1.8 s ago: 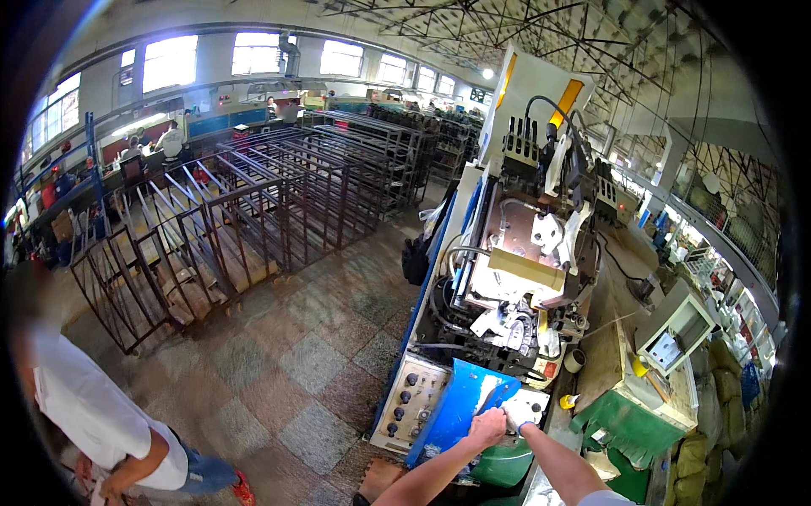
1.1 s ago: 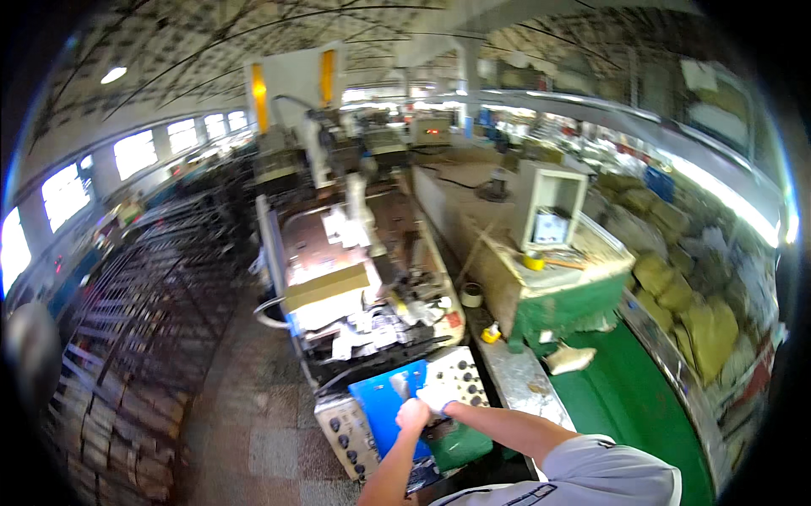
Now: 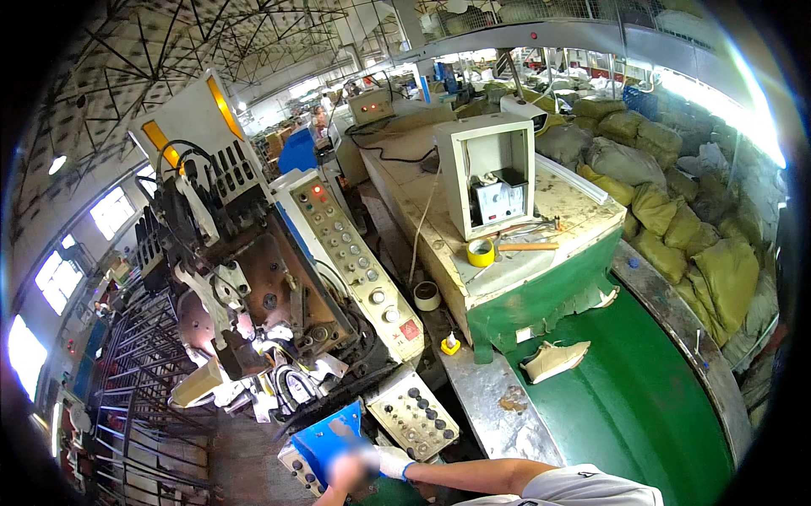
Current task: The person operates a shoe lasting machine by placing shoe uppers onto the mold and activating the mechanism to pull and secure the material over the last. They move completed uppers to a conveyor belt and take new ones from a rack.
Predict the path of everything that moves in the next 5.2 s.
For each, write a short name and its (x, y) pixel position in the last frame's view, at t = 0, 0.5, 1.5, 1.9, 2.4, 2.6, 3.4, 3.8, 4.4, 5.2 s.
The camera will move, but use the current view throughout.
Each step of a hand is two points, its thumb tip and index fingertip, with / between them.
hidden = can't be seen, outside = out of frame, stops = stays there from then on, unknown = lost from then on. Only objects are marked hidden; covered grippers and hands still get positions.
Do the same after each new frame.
beige lace-up shoe upper on a green last: (555, 361) (555, 361) (555, 361) (555, 361) (555, 361) (555, 361) (555, 361) (566, 364) (544, 368) (338, 418)
left hand: (362, 452)/(356, 458) (360, 457)/(355, 464) (382, 447)/(377, 445) (387, 448)/(385, 445) (390, 452)/(387, 446) (386, 450)/(387, 448) (350, 452)/(347, 463) (340, 458)/(338, 465) (353, 469)/(343, 469) (326, 417)/(330, 413)
right hand: (363, 454)/(365, 456) (378, 480)/(382, 470) (402, 431)/(402, 430) (406, 431)/(410, 426) (413, 436)/(414, 426) (394, 444)/(396, 443) (403, 443)/(406, 436) (550, 381)/(553, 397) (543, 381)/(537, 376) (363, 404)/(356, 404)

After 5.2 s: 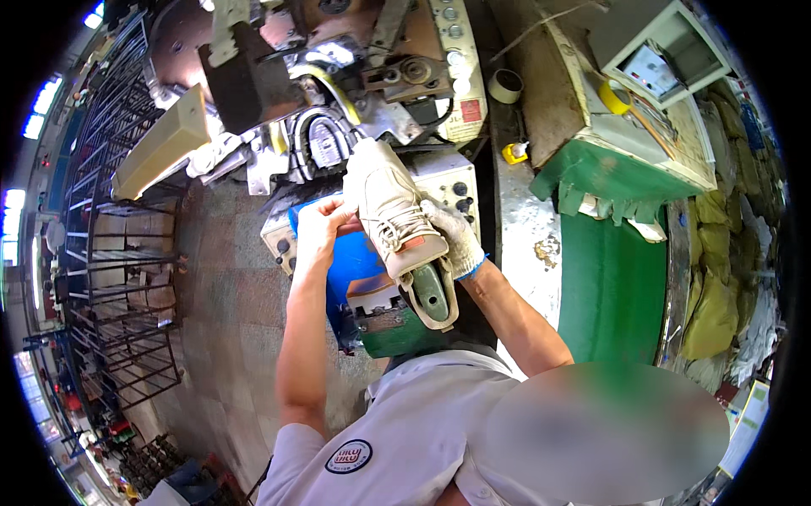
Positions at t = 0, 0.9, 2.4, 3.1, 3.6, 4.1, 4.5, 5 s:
beige lace-up shoe upper on a green last: (397, 225) (330, 189) (362, 200) (341, 203) (334, 193) (322, 203) (335, 280) hidden
beige lace-up shoe upper on a green last: (590, 206) (590, 206) (590, 206) (590, 215) (567, 248) (424, 236) (353, 218) (332, 189)
left hand: (353, 205)/(357, 199) (323, 202)/(339, 198) (351, 223)/(316, 205) (334, 230)/(294, 212) (368, 229)/(321, 212) (328, 259)/(304, 225) (318, 199)/(320, 190) (312, 195)/(309, 186)
right hand: (427, 204)/(407, 196) (361, 173)/(355, 174) (545, 242)/(539, 245) (578, 207)/(574, 205) (581, 246)/(565, 232) (463, 227)/(437, 219) (385, 198)/(372, 185) (361, 169)/(355, 167)

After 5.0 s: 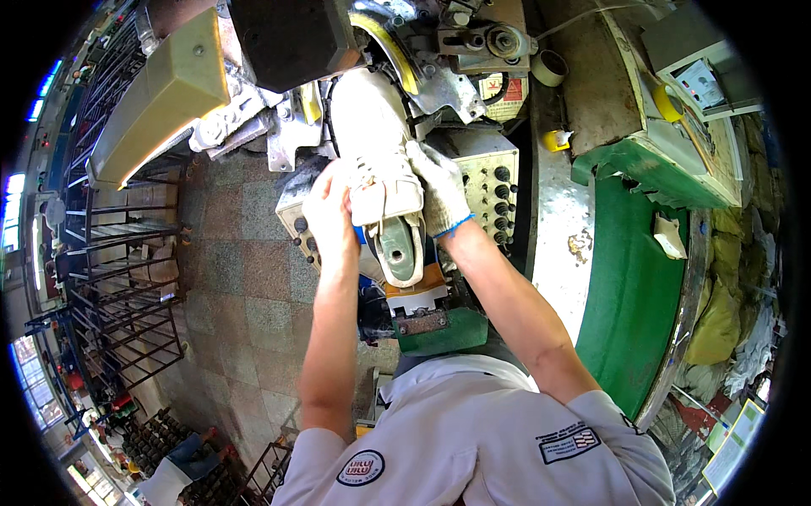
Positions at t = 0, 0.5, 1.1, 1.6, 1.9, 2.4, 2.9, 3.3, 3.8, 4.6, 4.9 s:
beige lace-up shoe upper on a green last: hidden hidden hidden (381, 263) (384, 261) (318, 349) (584, 281) (621, 310) (611, 326) stops
beige lace-up shoe upper on a green last: (380, 171) (380, 168) (380, 167) (387, 188) (387, 188) (387, 188) (387, 188) (336, 192) (353, 233) hidden hidden
beige lace-up shoe upper on a green last: (669, 237) (669, 237) (669, 237) (669, 237) (669, 237) (669, 237) (669, 237) (669, 237) (669, 237) (634, 249) (558, 230)
left hand: (346, 173)/(340, 160) (366, 181)/(379, 172) (370, 180)/(380, 168) (404, 282)/(386, 280) (407, 270)/(398, 273) (345, 374)/(310, 334) (345, 242)/(309, 220) (335, 198)/(305, 169) (311, 254)/(303, 255) (474, 202)/(468, 194) (496, 181)/(492, 173)
right hand: (410, 146)/(399, 142) (415, 144)/(404, 148) (417, 139)/(406, 161) (559, 243)/(549, 231) (530, 247)/(524, 233) (450, 359)/(463, 273) (569, 312)/(567, 264) (616, 317)/(604, 306) (653, 251)/(644, 259) (633, 255)/(614, 232) (567, 215)/(535, 198)

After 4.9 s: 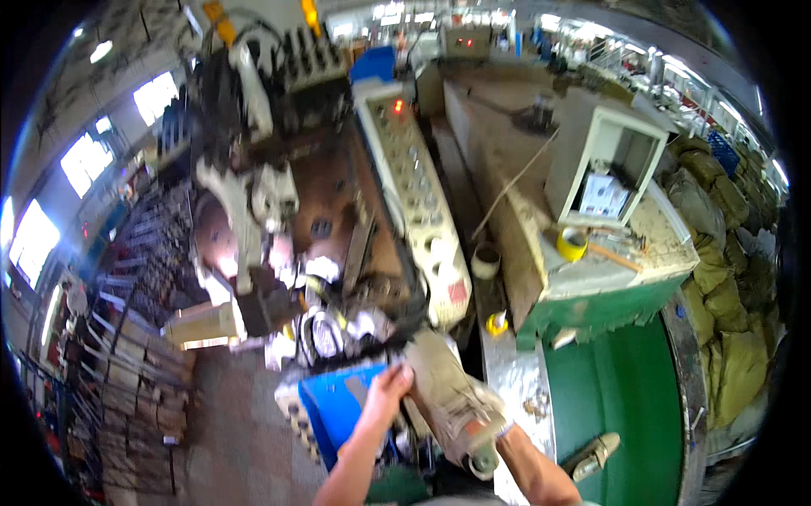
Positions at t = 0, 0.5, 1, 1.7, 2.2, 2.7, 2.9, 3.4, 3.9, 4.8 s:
beige lace-up shoe upper on a green last: hidden hidden hidden hidden hidden (364, 445) (342, 457) (416, 445) (591, 433) (584, 440)
beige lace-up shoe upper on a green last: (452, 400) (349, 394) (327, 373) (327, 370) (328, 383) (328, 383) (328, 383) (328, 383) (338, 387) (350, 427)
beige lace-up shoe upper on a green last: (564, 336) (564, 336) (564, 336) (564, 336) (564, 336) (564, 336) (564, 336) (564, 336) (564, 336) (548, 394)
left hand: (407, 375)/(410, 369) (322, 373)/(321, 364) (315, 372)/(323, 365) (333, 381)/(338, 367) (337, 411)/(329, 402) (371, 462)/(357, 447) (339, 474)/(333, 467) (346, 455)/(350, 453) (330, 392)/(299, 372) (293, 423)/(292, 419)
right hand: (467, 387)/(449, 381) (371, 379)/(371, 368) (350, 356)/(349, 348) (352, 359)/(350, 363) (399, 375)/(396, 366) (465, 408)/(466, 400) (454, 408)/(454, 399) (437, 410)/(413, 402) (585, 410)/(597, 415) (556, 398)/(539, 385)

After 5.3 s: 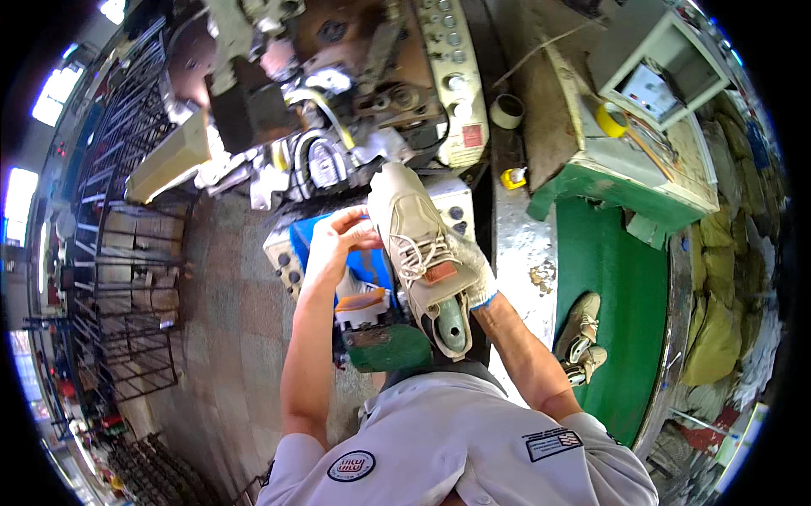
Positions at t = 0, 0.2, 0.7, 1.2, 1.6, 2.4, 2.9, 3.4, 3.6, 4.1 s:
beige lace-up shoe upper on a green last: (355, 288) (355, 288) hidden hidden hidden (288, 314) (496, 293) (590, 303) (594, 300) (602, 332)
beige lace-up shoe upper on a green last: (418, 250) (376, 247) (327, 211) (332, 211) (332, 216) (332, 216) (332, 216) (327, 225) (329, 230) (311, 210)
left hand: (368, 223)/(374, 212) (335, 224)/(333, 213) (297, 208)/(289, 192) (325, 222)/(337, 215) (320, 252)/(323, 249) (327, 326)/(291, 308) (317, 278)/(296, 255) (326, 242)/(298, 220) (326, 255)/(301, 226) (325, 250)/(308, 236)
right hand: (447, 241)/(429, 225) (399, 227)/(391, 210) (348, 194)/(344, 185) (357, 195)/(351, 194) (397, 214)/(395, 205) (435, 284)/(440, 261) (507, 258)/(490, 242) (568, 309)/(581, 301) (568, 301)/(590, 290) (457, 264)/(464, 238)

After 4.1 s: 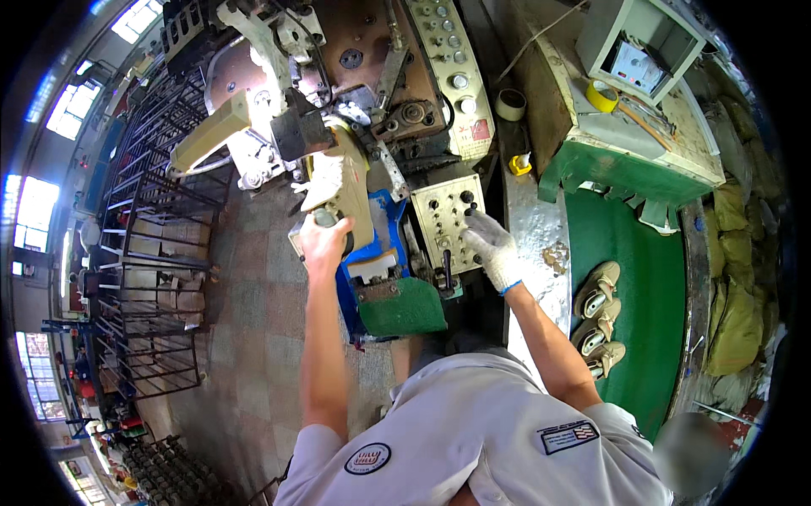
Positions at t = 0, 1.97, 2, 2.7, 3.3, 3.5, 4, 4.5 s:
beige lace-up shoe upper on a green last: (336, 190) (597, 305) stops
beige lace-up shoe upper on a green last: hidden (657, 229) (657, 233) (543, 237) (385, 212) (365, 197) (358, 191) (362, 191)
left hand: (348, 220)/(334, 210) (379, 275)/(373, 264) (381, 275)/(375, 265) (468, 206)/(467, 199) (350, 194)/(346, 188) (333, 187)/(325, 175) (351, 196)/(356, 190) (356, 203)/(361, 196)
right hand: (468, 233)/(475, 212) (653, 217)/(651, 234) (654, 220)/(651, 232) (565, 234)/(543, 222) (405, 189)/(402, 182) (385, 176)/(386, 168) (376, 171)/(374, 173) (379, 172)/(371, 181)

